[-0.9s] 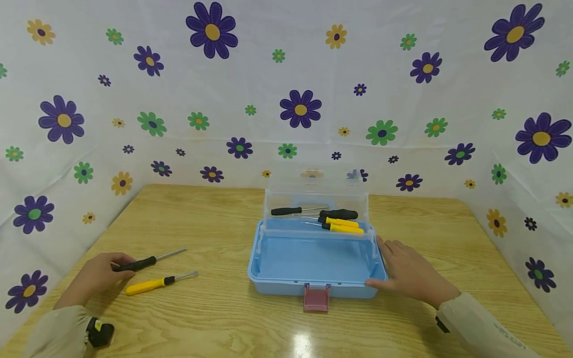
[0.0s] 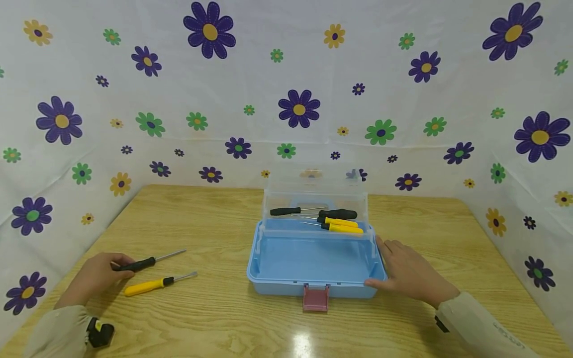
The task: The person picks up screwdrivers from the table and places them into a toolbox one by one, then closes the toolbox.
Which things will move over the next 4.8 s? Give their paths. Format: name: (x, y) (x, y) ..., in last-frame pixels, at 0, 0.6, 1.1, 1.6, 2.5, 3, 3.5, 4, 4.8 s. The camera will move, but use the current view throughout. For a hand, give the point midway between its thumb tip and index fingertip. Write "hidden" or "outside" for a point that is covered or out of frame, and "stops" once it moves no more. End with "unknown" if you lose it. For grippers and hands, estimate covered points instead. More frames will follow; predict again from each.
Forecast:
black-handled screwdriver: (149, 263) (150, 258) (149, 248) (159, 238) (190, 220) (205, 216) (224, 213) (250, 215) (280, 217)
left hand: (138, 265) (139, 262) (139, 253) (149, 242) (176, 225) (189, 221) (208, 216) (232, 217) (259, 215)

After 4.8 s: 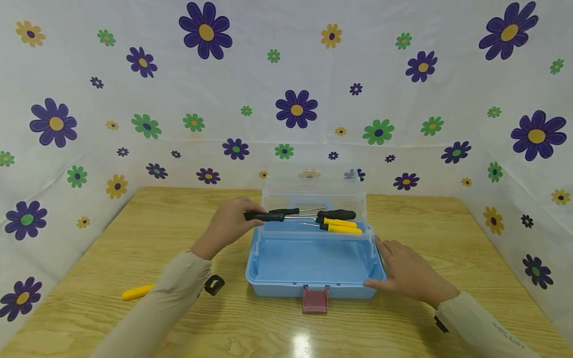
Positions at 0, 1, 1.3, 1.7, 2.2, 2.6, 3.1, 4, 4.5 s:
black-handled screwdriver: (278, 218) (297, 217) (303, 224) (304, 227) stops
left hand: (258, 216) (273, 216) (280, 220) (282, 223) (282, 225) (283, 225) (284, 225) (281, 218) (279, 213)

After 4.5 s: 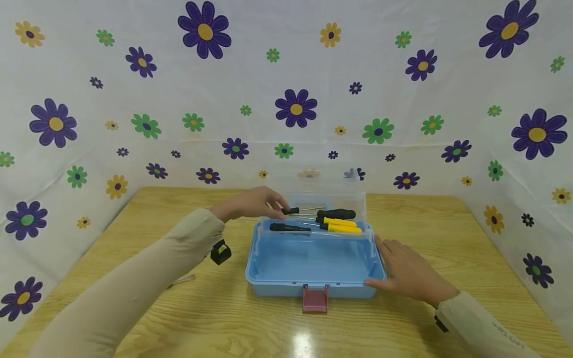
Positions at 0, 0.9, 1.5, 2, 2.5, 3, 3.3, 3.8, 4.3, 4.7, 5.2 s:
left hand: (279, 213) (258, 211) (219, 214) (190, 228) (166, 250) (160, 266) (158, 271) (158, 276) (160, 279) (160, 279) (155, 284)

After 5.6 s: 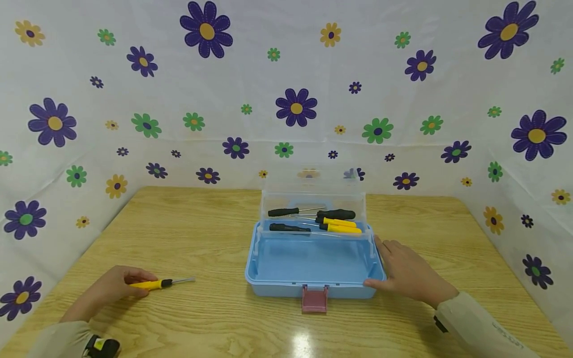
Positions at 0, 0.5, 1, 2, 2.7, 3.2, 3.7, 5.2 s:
yellow-handled screwdriver: (158, 284) (161, 283) (163, 282) (162, 280) (163, 279) (164, 271) (167, 256) (203, 229)
left hand: (154, 279) (156, 278) (160, 277) (157, 276) (155, 276) (156, 269) (159, 256) (192, 229)

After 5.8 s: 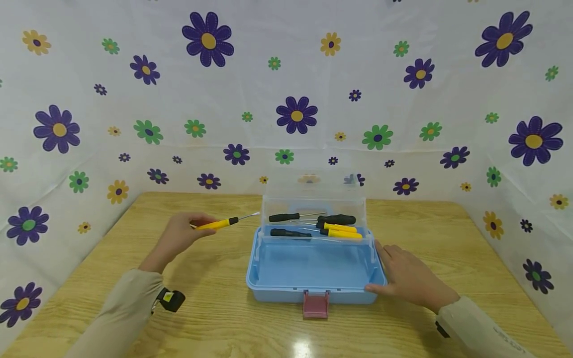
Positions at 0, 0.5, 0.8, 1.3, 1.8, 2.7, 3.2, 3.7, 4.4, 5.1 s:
yellow-handled screwdriver: (226, 223) (248, 213) (263, 209) (281, 209) (295, 214) (304, 222) (304, 226) stops
left hand: (213, 223) (232, 213) (245, 209) (263, 208) (277, 212) (286, 219) (285, 224) (285, 223) (282, 222) (276, 213)

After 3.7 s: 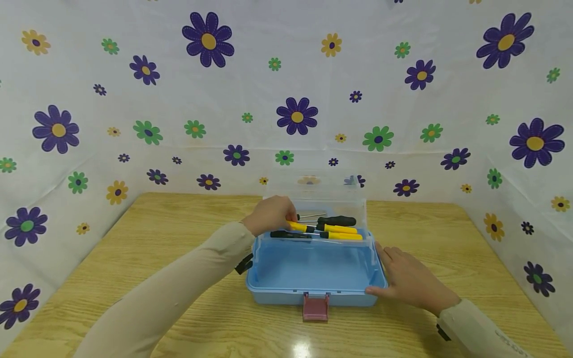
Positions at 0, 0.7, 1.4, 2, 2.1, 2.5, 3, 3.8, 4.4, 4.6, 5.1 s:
left hand: (285, 224) (282, 223) (276, 214) (261, 198) (257, 194) (246, 193) (254, 207) stops
right hand: (355, 261) (355, 261) (355, 261) (366, 221) (365, 214) (356, 200) (349, 202) (347, 209) stops

